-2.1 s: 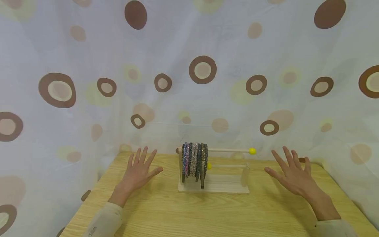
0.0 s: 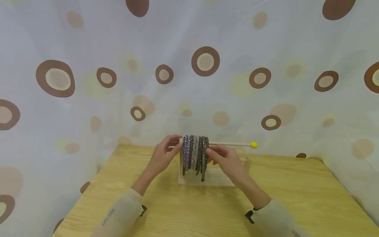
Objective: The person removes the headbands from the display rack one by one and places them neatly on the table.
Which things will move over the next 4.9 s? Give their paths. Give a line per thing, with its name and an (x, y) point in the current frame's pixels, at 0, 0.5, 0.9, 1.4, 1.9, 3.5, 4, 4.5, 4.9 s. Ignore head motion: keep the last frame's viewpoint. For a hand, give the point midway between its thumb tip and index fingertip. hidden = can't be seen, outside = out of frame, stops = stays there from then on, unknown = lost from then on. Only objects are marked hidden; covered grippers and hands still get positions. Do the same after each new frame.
black toothed headband: (207, 152) (210, 150) (214, 144) (222, 134) (243, 116) hidden hidden (309, 169) (309, 169)
left hand: (187, 141) (186, 140) (186, 140) (186, 141) (187, 141) (178, 137) stops
right hand: (211, 148) (213, 146) (219, 140) (231, 130) (258, 116) unknown

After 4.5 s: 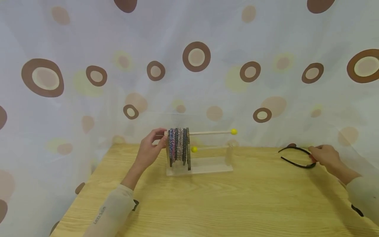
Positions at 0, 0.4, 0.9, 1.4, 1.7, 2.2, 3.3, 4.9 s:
bronze toothed headband: (188, 149) (188, 149) (188, 149) (188, 149) (183, 150) (188, 147) (193, 130) (269, 112)
right hand: (309, 150) (277, 132) (231, 128) (196, 135) (190, 136) (192, 135) (201, 129) (282, 122)

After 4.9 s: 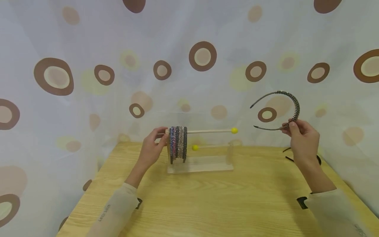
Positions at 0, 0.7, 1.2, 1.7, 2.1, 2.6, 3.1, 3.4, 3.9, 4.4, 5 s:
bronze toothed headband: (277, 111) (270, 139) (266, 155) stops
dark navy toothed headband: (185, 144) (185, 144) (185, 144) (185, 144) (185, 144) (185, 144) (185, 144) (184, 136) (189, 131) (196, 124) (208, 113)
wooden display rack with yellow knobs: (200, 153) (200, 153) (200, 153) (200, 153) (200, 153) (200, 153) (200, 153) (199, 145) (200, 142) (201, 139) (203, 142)

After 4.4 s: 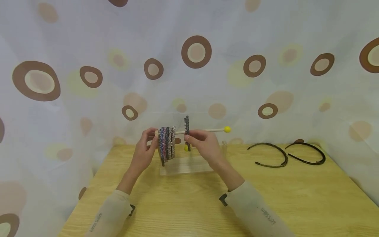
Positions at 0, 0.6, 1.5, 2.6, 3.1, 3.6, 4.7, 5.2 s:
dark navy toothed headband: (187, 133) (199, 120) (237, 113) hidden hidden (321, 180) stops
right hand: (190, 134) (202, 124) (253, 121) unknown

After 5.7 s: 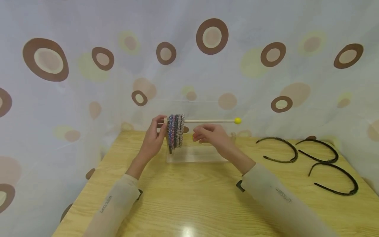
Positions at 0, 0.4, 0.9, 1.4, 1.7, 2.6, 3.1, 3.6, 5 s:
silver rhinestone headband: (182, 131) (182, 131) (184, 130) (187, 121) (190, 112) (255, 102) (259, 140) (246, 149) (242, 153)
wooden display rack with yellow knobs: (201, 142) (201, 142) (201, 142) (201, 143) (201, 143) (186, 142) (184, 142) stops
left hand: (171, 120) (172, 120) (172, 120) (172, 120) (172, 121) (157, 118) (155, 120) (155, 118) (151, 112)
right hand: (198, 130) (186, 128) (189, 126) (193, 116) (196, 107) (274, 97) (278, 137) (264, 147) (240, 123)

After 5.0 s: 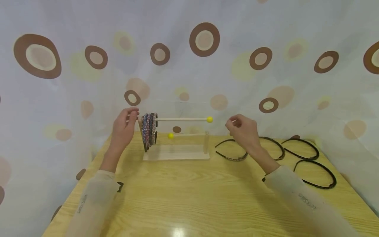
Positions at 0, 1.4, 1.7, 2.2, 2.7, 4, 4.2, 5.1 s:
silver rhinestone headband: (154, 129) (155, 130) (157, 125) (164, 116) (193, 121) (269, 176) (275, 176) (276, 178)
right hand: (231, 122) (160, 130) (164, 125) (173, 118) (211, 121) (286, 178) (293, 179) (293, 166)

